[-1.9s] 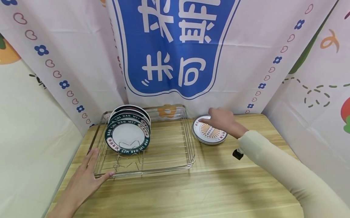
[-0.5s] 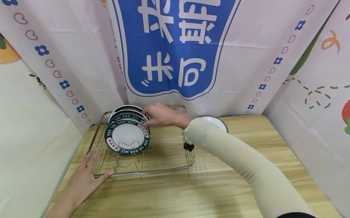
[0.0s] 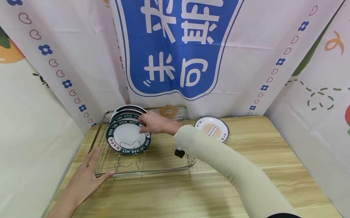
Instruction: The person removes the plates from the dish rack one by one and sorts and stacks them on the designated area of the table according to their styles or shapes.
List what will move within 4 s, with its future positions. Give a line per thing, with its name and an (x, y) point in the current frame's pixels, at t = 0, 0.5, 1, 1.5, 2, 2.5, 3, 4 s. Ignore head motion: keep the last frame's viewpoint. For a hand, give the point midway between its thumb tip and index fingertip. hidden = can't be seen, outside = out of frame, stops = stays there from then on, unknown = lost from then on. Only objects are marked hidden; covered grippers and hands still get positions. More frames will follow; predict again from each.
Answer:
white plate with green lettered rim: (129, 136) (128, 136) (128, 136) (129, 136) (130, 132) (136, 124) (153, 115) (205, 106)
right hand: (136, 130) (133, 131) (136, 132) (136, 133) (138, 129) (145, 123) (162, 116) (211, 109)

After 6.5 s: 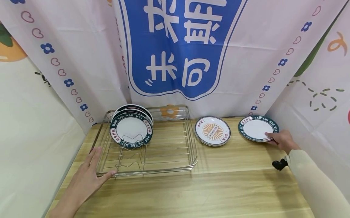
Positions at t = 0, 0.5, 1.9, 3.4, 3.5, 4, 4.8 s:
right hand: (263, 135) (262, 137) (265, 143) (217, 121) (212, 120) (188, 116) (147, 121)

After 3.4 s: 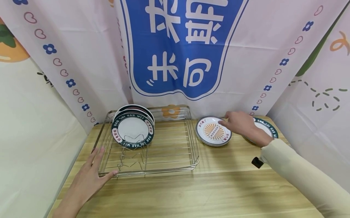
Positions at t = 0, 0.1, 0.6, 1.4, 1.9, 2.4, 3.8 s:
right hand: (218, 121) (214, 120) (189, 116) (149, 121) (141, 120) (139, 125) (146, 122)

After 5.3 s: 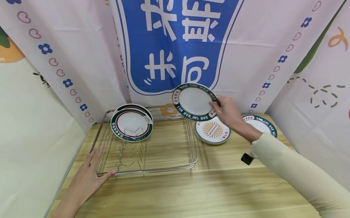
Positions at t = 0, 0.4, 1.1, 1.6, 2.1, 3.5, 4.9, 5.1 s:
white plate with green lettered rim: (196, 102) (225, 98) (261, 110) (270, 122) (269, 128) (259, 129) stops
right hand: (206, 106) (235, 103) (270, 115) (279, 128) (276, 134) (265, 141) (269, 140) (268, 136)

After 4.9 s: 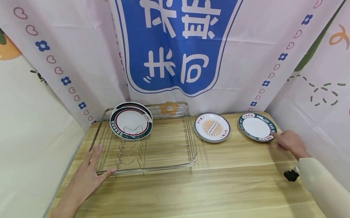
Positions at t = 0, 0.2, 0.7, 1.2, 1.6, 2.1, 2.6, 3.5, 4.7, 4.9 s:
green-rimmed plate with red ring: (131, 123) (131, 123) (131, 123) (131, 123) (131, 123) (131, 123) (131, 123) (131, 123) (141, 108) (152, 100)
right hand: (269, 138) (268, 134) (241, 118) (206, 112) (173, 112) (149, 110) (138, 114) (137, 117) (152, 106) (162, 100)

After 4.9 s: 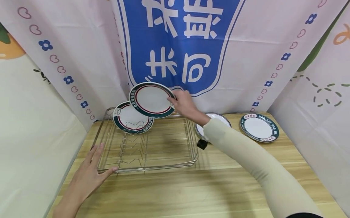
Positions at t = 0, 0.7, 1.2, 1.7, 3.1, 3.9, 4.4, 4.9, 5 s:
green-rimmed plate with red ring: (153, 100) (196, 93) (226, 110) (232, 143) (223, 163) stops
right hand: (163, 100) (207, 97) (237, 116) (242, 144) (233, 165) (235, 155) (224, 139) (206, 119) (202, 116)

